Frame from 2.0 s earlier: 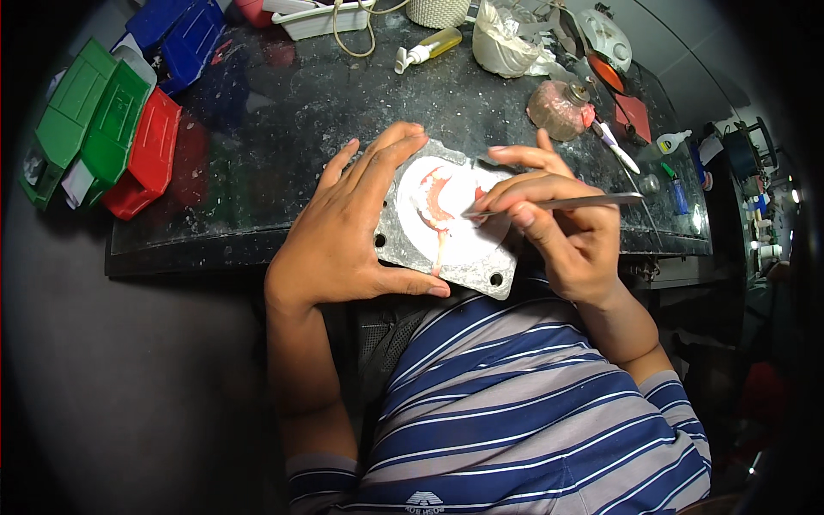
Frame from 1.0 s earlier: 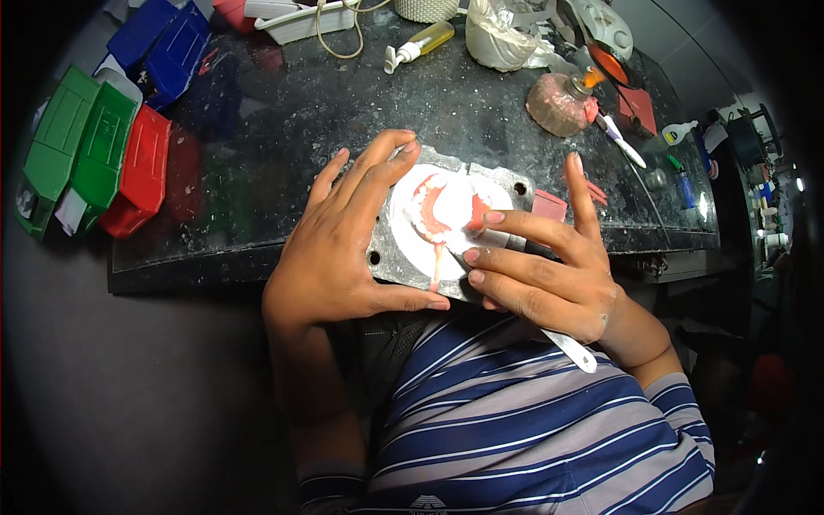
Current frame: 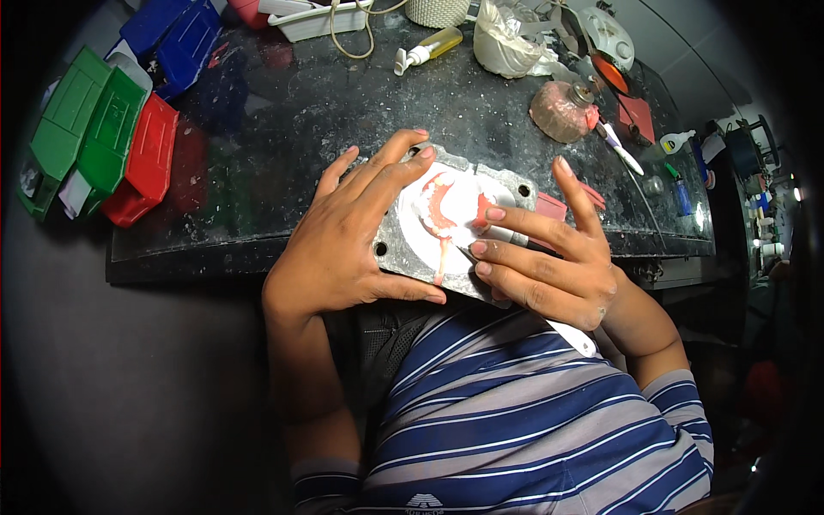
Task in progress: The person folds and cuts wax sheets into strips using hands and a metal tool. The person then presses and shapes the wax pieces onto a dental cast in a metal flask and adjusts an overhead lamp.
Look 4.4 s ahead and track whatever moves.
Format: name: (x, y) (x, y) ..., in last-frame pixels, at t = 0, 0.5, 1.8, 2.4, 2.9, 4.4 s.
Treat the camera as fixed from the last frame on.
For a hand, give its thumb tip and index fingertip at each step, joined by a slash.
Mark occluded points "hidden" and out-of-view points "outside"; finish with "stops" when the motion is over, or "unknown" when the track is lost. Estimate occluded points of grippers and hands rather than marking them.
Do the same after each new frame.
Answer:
metal wax knife: (533, 306) (533, 302) (640, 244) (563, 301) (560, 305) (579, 271)
right hand: (493, 290)/(484, 267) (497, 280)/(485, 255) (610, 238)/(588, 213) (505, 275)/(507, 249) (503, 269)/(507, 248) (521, 267)/(518, 246)

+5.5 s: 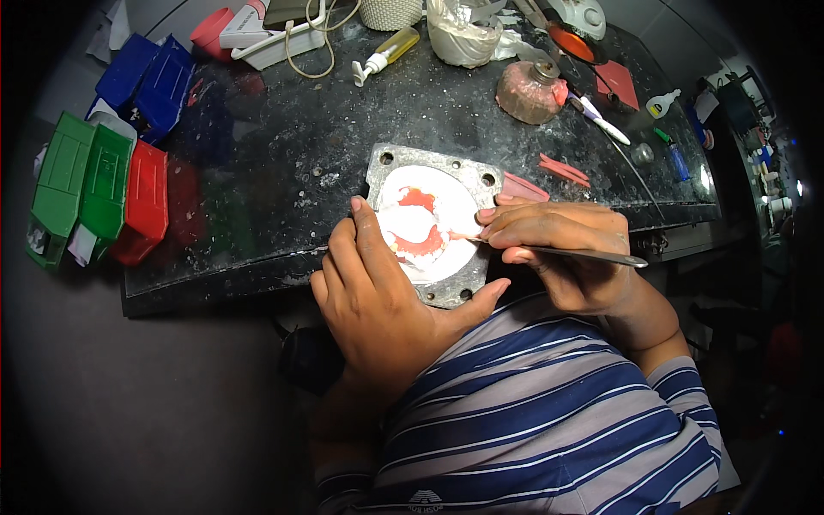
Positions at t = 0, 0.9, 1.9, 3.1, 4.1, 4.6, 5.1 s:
metal wax knife: (564, 252) (556, 238) (552, 234) (551, 225) (556, 235) stops

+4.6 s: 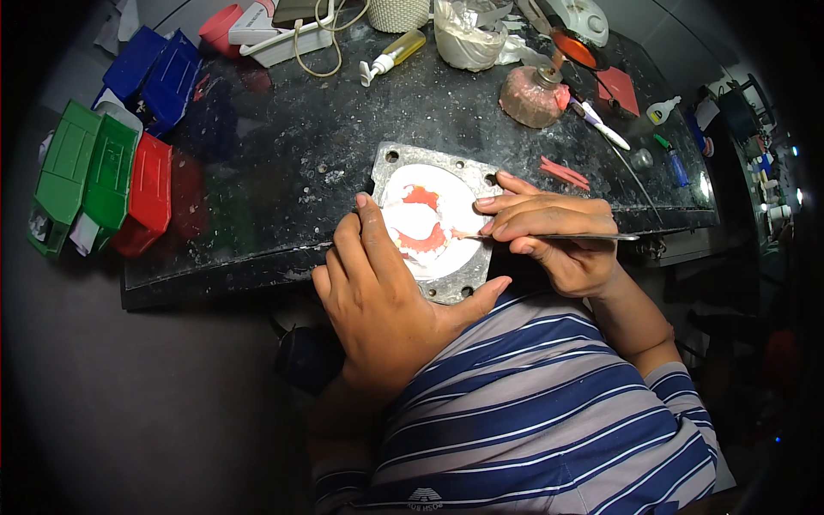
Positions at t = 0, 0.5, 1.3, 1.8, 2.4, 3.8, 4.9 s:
metal wax knife: (555, 236) (558, 238) (581, 221) (554, 255) (570, 256) (578, 211) (550, 278)
right hand: (507, 251)/(497, 232) (504, 254)/(494, 237) (540, 226)/(529, 214) (508, 252)/(500, 234) (523, 254)/(520, 239) (544, 217)/(525, 198) (485, 257)/(481, 236)

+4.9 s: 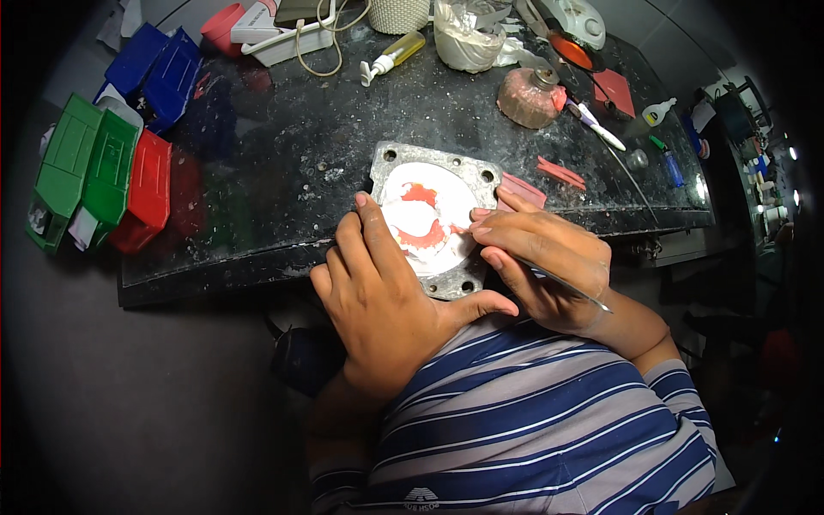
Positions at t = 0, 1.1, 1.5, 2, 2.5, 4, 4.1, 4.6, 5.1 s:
metal wax knife: (547, 274) (567, 233) (552, 227) (558, 235) (545, 239) (561, 206) (583, 200) (532, 294) (588, 290)
left hand: (508, 307)/(362, 197) (506, 301)/(363, 199) (506, 298)/(364, 197) (431, 292)/(403, 155) unknown
right hand: (483, 254)/(479, 233) (511, 233)/(494, 216) (499, 248)/(486, 230) (499, 263)/(498, 230) (471, 260)/(451, 240) (504, 259)/(509, 234) (538, 248)/(537, 221) (463, 305)/(459, 267) (530, 300)/(483, 257)

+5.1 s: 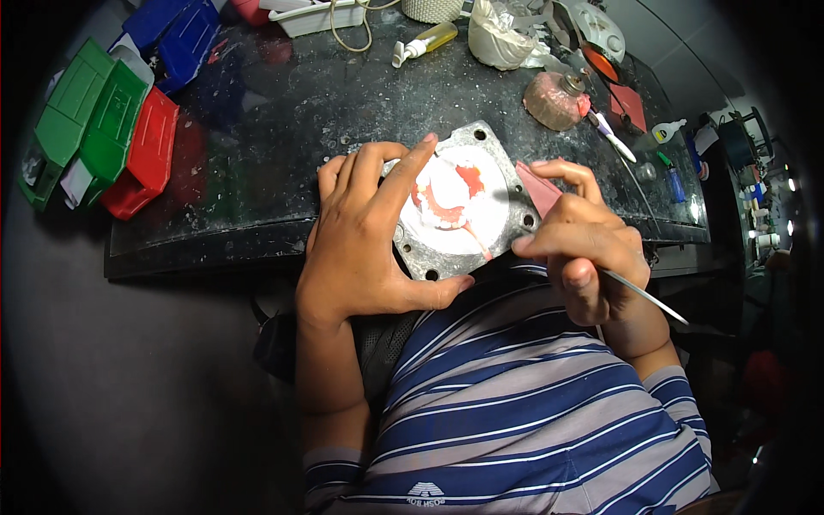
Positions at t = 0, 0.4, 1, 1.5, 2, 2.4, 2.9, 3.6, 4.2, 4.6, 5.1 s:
metal flask with dental cast: (457, 201) (456, 201) (455, 199) (460, 205) (484, 228) (489, 227) (487, 224) (555, 242) (413, 175) (406, 168) (409, 165)
metal wax knife: (621, 279) (585, 271) (603, 223) (615, 216) (605, 219) (604, 224) (603, 218) (611, 181) (615, 162) stops
left hand: (451, 280)/(433, 142) (442, 280)/(433, 142) (399, 210)/(393, 147) (470, 279)/(393, 133) (469, 295)/(494, 155) (468, 297)/(510, 161) (465, 288)/(489, 158) (515, 337)/(476, 366) (411, 244)/(358, 167) (378, 233)/(347, 121) (406, 214)/(395, 149)
right hand: (573, 284)/(516, 244) (556, 285)/(514, 231) (571, 222)/(563, 179) (574, 218)/(575, 179) (552, 237)/(541, 206) (565, 247)/(535, 211) (553, 221)/(520, 195) (683, 204)/(665, 217) (579, 199)/(582, 191) (583, 193)/(589, 187) (578, 190)/(585, 185)

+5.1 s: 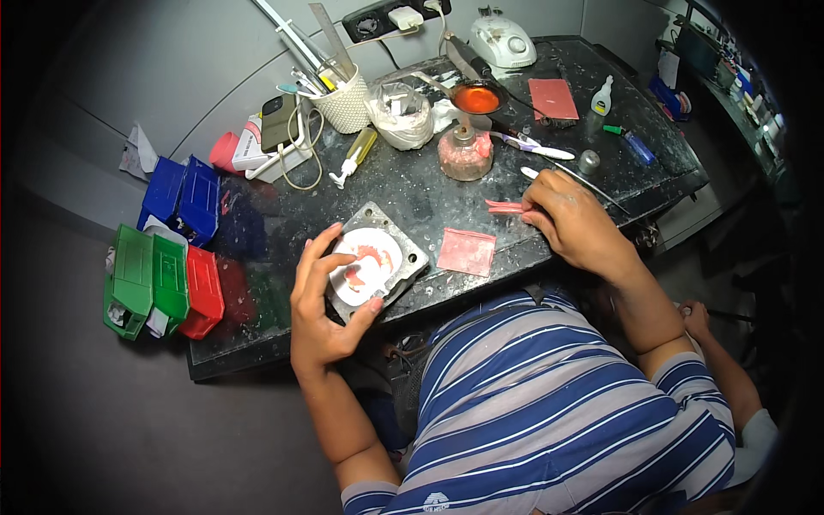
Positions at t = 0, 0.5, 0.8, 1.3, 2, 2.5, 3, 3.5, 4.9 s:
metal wax knife: (536, 176) (536, 176) (536, 176) (536, 176) (558, 179) (555, 178) (583, 232) (567, 243) (547, 186)
small pink wax sheet: (466, 251) (469, 252) (469, 252) (445, 220) stops
folded pink wax strip: hidden hidden hidden (495, 267) (523, 233) (516, 229) (520, 231) (510, 233) (496, 239)
left hand: (375, 300)/(351, 259) (486, 308)/(475, 280) (486, 305)/(474, 275) (477, 282)/(476, 262) (503, 246)/(505, 240) (500, 239)/(498, 233) (507, 237)/(502, 230) (498, 236)/(495, 230) (337, 249)/(335, 233)
right hand: (528, 216)/(533, 208) (480, 243)/(486, 232) (506, 203)/(509, 198) (497, 270)/(494, 261) (585, 190)/(587, 186) (589, 187)/(585, 183) (540, 228)/(541, 221) (529, 243)/(527, 233) (535, 235)/(532, 222)

